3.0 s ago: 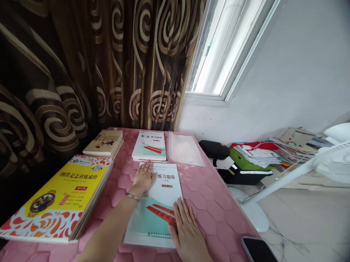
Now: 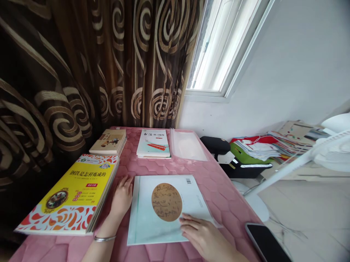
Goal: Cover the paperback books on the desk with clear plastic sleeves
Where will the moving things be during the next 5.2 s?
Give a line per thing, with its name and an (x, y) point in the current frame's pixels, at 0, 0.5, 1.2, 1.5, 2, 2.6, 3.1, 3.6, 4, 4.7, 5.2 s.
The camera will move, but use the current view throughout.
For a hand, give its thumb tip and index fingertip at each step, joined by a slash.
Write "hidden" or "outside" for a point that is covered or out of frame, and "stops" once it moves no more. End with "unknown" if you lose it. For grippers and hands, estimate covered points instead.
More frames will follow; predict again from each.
clear plastic book sleeve: (171, 207) (161, 166) (156, 158) (155, 156) (161, 162) (161, 162) (161, 162) (161, 162) (161, 162) (162, 164) (164, 167)
left hand: (129, 184)/(132, 177) (133, 184)/(132, 178) (135, 187)/(132, 179) (135, 187)/(131, 179) (136, 186)/(132, 179) (135, 186)/(132, 178) (134, 183)/(133, 179) (139, 184)/(137, 184) (137, 184)/(135, 183) (142, 169)/(137, 165) (139, 176)/(137, 168)
right hand: (184, 231)/(177, 231) (184, 153)/(180, 157) (168, 141)/(166, 140) (164, 148)/(162, 144) (167, 244)/(158, 215) (165, 241)/(160, 220) (171, 226)/(169, 233) (171, 180)/(169, 181) (142, 197)/(141, 187) (144, 197)/(144, 186) (145, 196)/(143, 186)

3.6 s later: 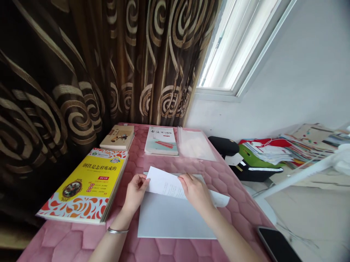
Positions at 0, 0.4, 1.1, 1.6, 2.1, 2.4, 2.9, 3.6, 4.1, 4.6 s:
clear plastic book sleeve: (170, 159) (170, 159) (171, 161) (174, 164) (173, 164) (175, 164) stops
left hand: (149, 179)/(146, 180) (147, 179)/(144, 179) (150, 165)/(146, 161) (149, 172)/(146, 164) (150, 175)/(147, 163) (152, 177)/(150, 165) (153, 174)/(151, 166) (152, 175)/(150, 168) (151, 174)/(149, 170) (151, 172)/(149, 169)
right hand: (181, 178)/(179, 179) (152, 192)/(150, 183) (154, 193)/(153, 182) (155, 192)/(153, 181) (152, 194)/(150, 185) (152, 196)/(149, 187) (152, 195)/(150, 186) stops

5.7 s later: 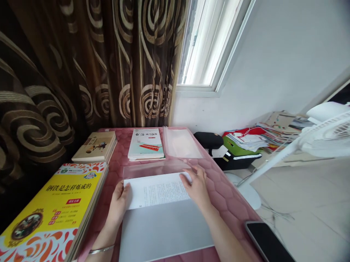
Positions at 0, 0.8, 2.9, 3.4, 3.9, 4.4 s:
right hand: (182, 175)/(182, 170) (193, 174)/(193, 176) (191, 177)/(192, 180) (192, 176)/(194, 180) (192, 175)/(193, 179) unknown

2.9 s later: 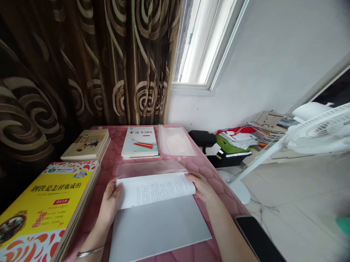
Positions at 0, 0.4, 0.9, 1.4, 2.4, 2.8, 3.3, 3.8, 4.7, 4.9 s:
white and teal calligraphy paperback: (159, 210) (158, 210) (158, 207) (157, 206) (156, 205) (157, 205) (156, 205) (158, 204) stops
clear plastic book sleeve: (151, 170) (152, 169) (150, 168) (149, 168) (149, 165) (150, 164) (150, 163) stops

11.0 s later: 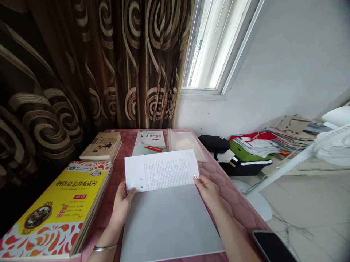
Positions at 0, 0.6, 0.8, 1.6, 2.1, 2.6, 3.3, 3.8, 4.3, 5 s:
white and teal calligraphy paperback: (166, 198) (166, 198) (166, 197) (167, 199) (167, 197) (161, 209) stops
clear plastic book sleeve: (160, 163) (160, 163) (161, 163) (164, 164) (164, 163) (158, 178) stops
left hand: (135, 186)/(133, 182) (135, 185)/(132, 183) (135, 184)/(132, 184) (158, 220)/(154, 203) (163, 251)/(168, 240) unknown
right hand: (193, 177)/(194, 184) (193, 178)/(194, 184) (197, 178)/(193, 178) (193, 176)/(189, 175) (194, 174)/(190, 173) (185, 180)/(187, 188) (187, 180)/(188, 173) (174, 201)/(177, 186) (177, 202)/(179, 186) (162, 172)/(167, 164)

